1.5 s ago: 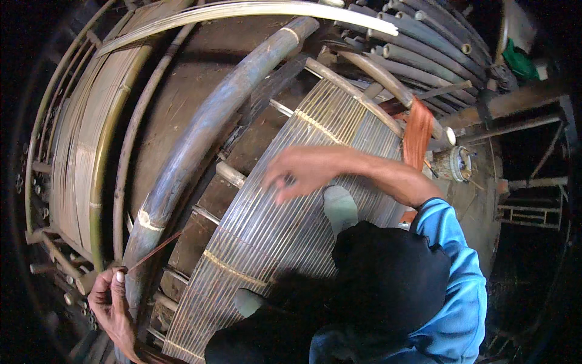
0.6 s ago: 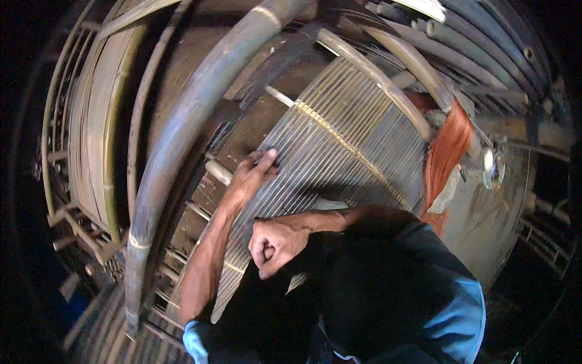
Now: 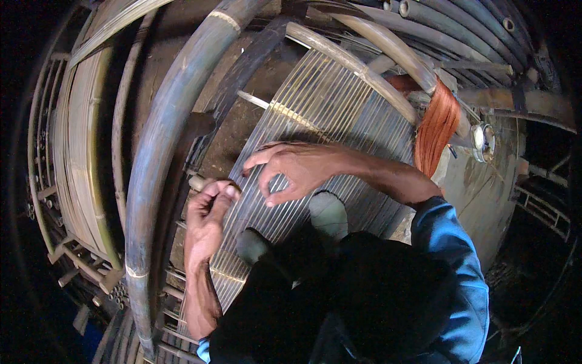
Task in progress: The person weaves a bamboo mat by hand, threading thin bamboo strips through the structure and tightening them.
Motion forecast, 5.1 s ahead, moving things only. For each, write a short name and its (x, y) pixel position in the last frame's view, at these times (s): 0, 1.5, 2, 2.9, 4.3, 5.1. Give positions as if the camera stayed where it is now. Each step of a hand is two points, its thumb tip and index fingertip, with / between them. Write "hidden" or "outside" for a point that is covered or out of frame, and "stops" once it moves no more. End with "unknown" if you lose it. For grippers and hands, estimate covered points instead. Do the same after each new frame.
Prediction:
thin orange twine strand: hidden (265, 94) (265, 108) (320, 103) (420, 133) (290, 88)
left hand: (231, 189)/(237, 196) (230, 141)/(230, 139) (260, 116)/(265, 113) (239, 150)/(235, 151) (251, 138)/(246, 135) (262, 108)/(266, 107)
right hand: (271, 201)/(269, 190) (275, 93)/(269, 88) (274, 108)/(276, 101) (346, 93)/(339, 97) (526, 174)/(535, 173) (307, 78)/(310, 76)

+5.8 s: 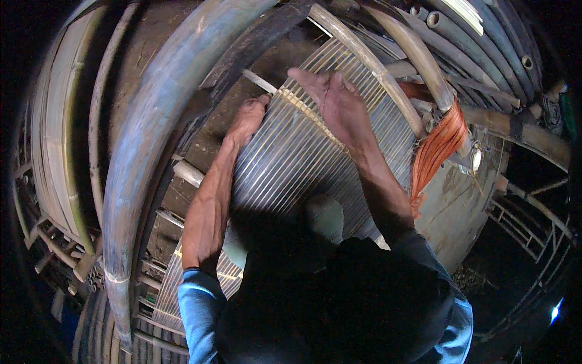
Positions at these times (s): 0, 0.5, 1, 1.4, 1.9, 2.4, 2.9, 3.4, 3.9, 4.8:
long thin bamboo strip: hidden hidden hidden outside outside (80, 139) (153, 272) (181, 281) (192, 270) (196, 250)
thin orange twine strand: (280, 89) (283, 120) hidden hidden hidden hidden hidden hidden hidden hidden
left hand: (265, 96)/(275, 106) (265, 97)/(264, 106) (231, 157)/(228, 151) (218, 201)/(217, 194) (214, 208)/(213, 200) (94, 248)/(83, 211) (103, 321)/(99, 307) (156, 306)/(157, 295) (174, 284)/(178, 277) (166, 284)/(168, 279)
right hand: (339, 74)/(320, 89) (294, 154)/(295, 164) (347, 43)/(349, 29) outside (394, 28)/(394, 23) (352, 143)/(361, 132) (271, 173)/(266, 150) (308, 159)/(310, 148) (293, 157)/(301, 145) (238, 204)/(242, 190)

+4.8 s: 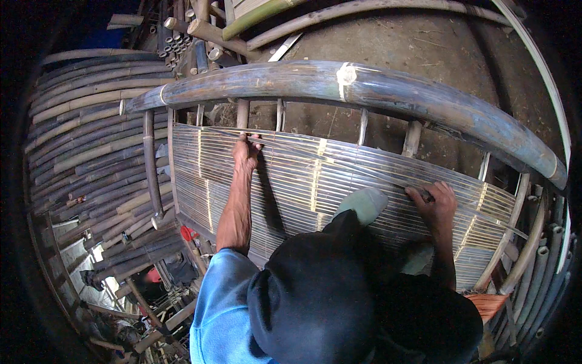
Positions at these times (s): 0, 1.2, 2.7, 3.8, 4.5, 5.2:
long thin bamboo strip: (332, 161) (387, 148) (360, 131) stops
thin orange twine strand: hidden hidden (478, 185) (487, 170) (484, 256) (449, 348)
left hand: (240, 132)/(248, 133) (331, 141)/(330, 133) (373, 144)/(367, 120) (437, 148)/(435, 146) (460, 154)/(460, 156) (470, 164)/(470, 162)
right hand: (411, 191)/(424, 190) (496, 185)/(510, 185) (473, 192)/(474, 197) (493, 178)/(492, 166) (498, 301)/(494, 298) outside

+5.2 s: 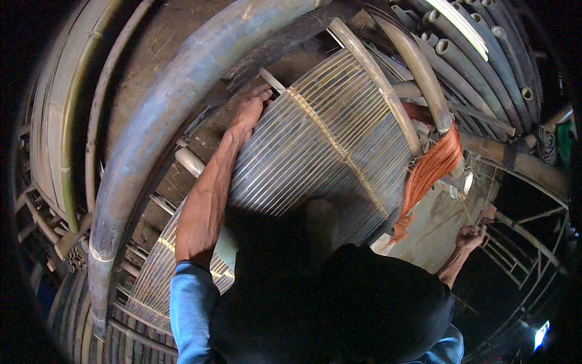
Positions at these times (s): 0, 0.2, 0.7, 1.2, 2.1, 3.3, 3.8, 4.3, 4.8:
thin orange twine strand: (459, 205) (436, 183) (289, 98) (288, 93) (287, 96) hidden hidden hidden hidden
thin orange twine strand: hidden hidden hidden hidden hidden hidden (199, 225) (199, 225) (176, 204)
left hand: (268, 93)/(271, 88) (269, 92)/(274, 90) (270, 93)/(274, 102) (272, 96)/(276, 105) (279, 96)/(274, 106) (180, 237)/(175, 235) (155, 307)/(159, 303) (129, 296)/(124, 286) (166, 206)/(160, 199)
right hand: (481, 222)/(472, 227) (441, 194)/(449, 191) (294, 110)/(299, 98) (300, 93)/(305, 95) (299, 84)/(299, 92) (182, 201)/(188, 188) (165, 173)/(170, 161) (173, 192)/(173, 182) (180, 186)/(184, 181)

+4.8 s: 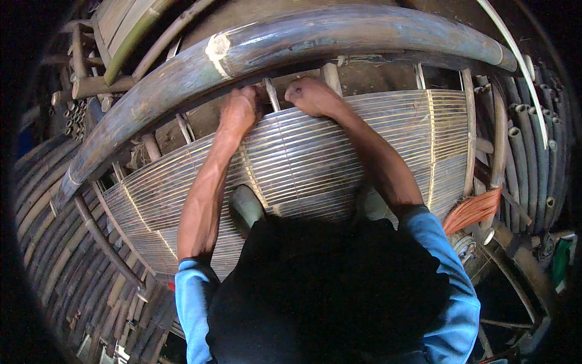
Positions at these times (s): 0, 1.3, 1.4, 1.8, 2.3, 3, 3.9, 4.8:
thin orange twine strand: (277, 107) (349, 155) (354, 141) (359, 167) (281, 135) (337, 135) (269, 146) (237, 169)
left hand: (255, 105)/(252, 95) (287, 110)/(282, 113) (287, 107)/(280, 114) (295, 113)/(309, 98) (256, 158)/(254, 141) (272, 89)/(279, 99) (245, 200)/(250, 202) (186, 265)/(191, 267)

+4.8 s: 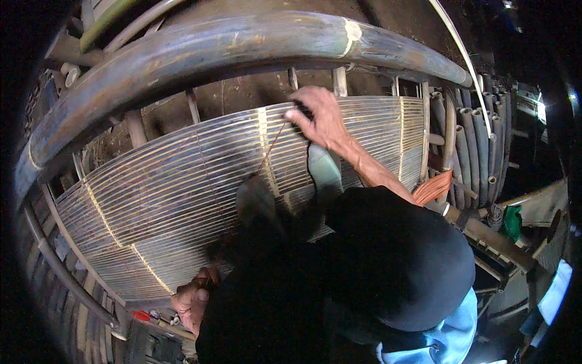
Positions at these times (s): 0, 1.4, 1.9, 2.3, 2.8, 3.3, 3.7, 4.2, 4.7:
thin orange twine strand: hidden (201, 141) (195, 144) (84, 266) (159, 145) (195, 136) (200, 134) (90, 215) (198, 123)
left hand: (208, 275)/(213, 277) (185, 156)/(173, 150) (177, 170)/(177, 178) (66, 310)/(67, 301) (127, 170)/(113, 171) (185, 150)/(181, 150) (188, 154)/(183, 150) (48, 267)/(47, 251) (187, 117)/(183, 107)
right hand: (289, 114)/(295, 99) (214, 119)/(225, 122) (212, 117)/(224, 121) (212, 113)/(220, 119) (211, 111)/(212, 106) (211, 107)/(211, 106) (212, 105)/(214, 108) (210, 109)/(214, 111) (203, 114)/(200, 111)

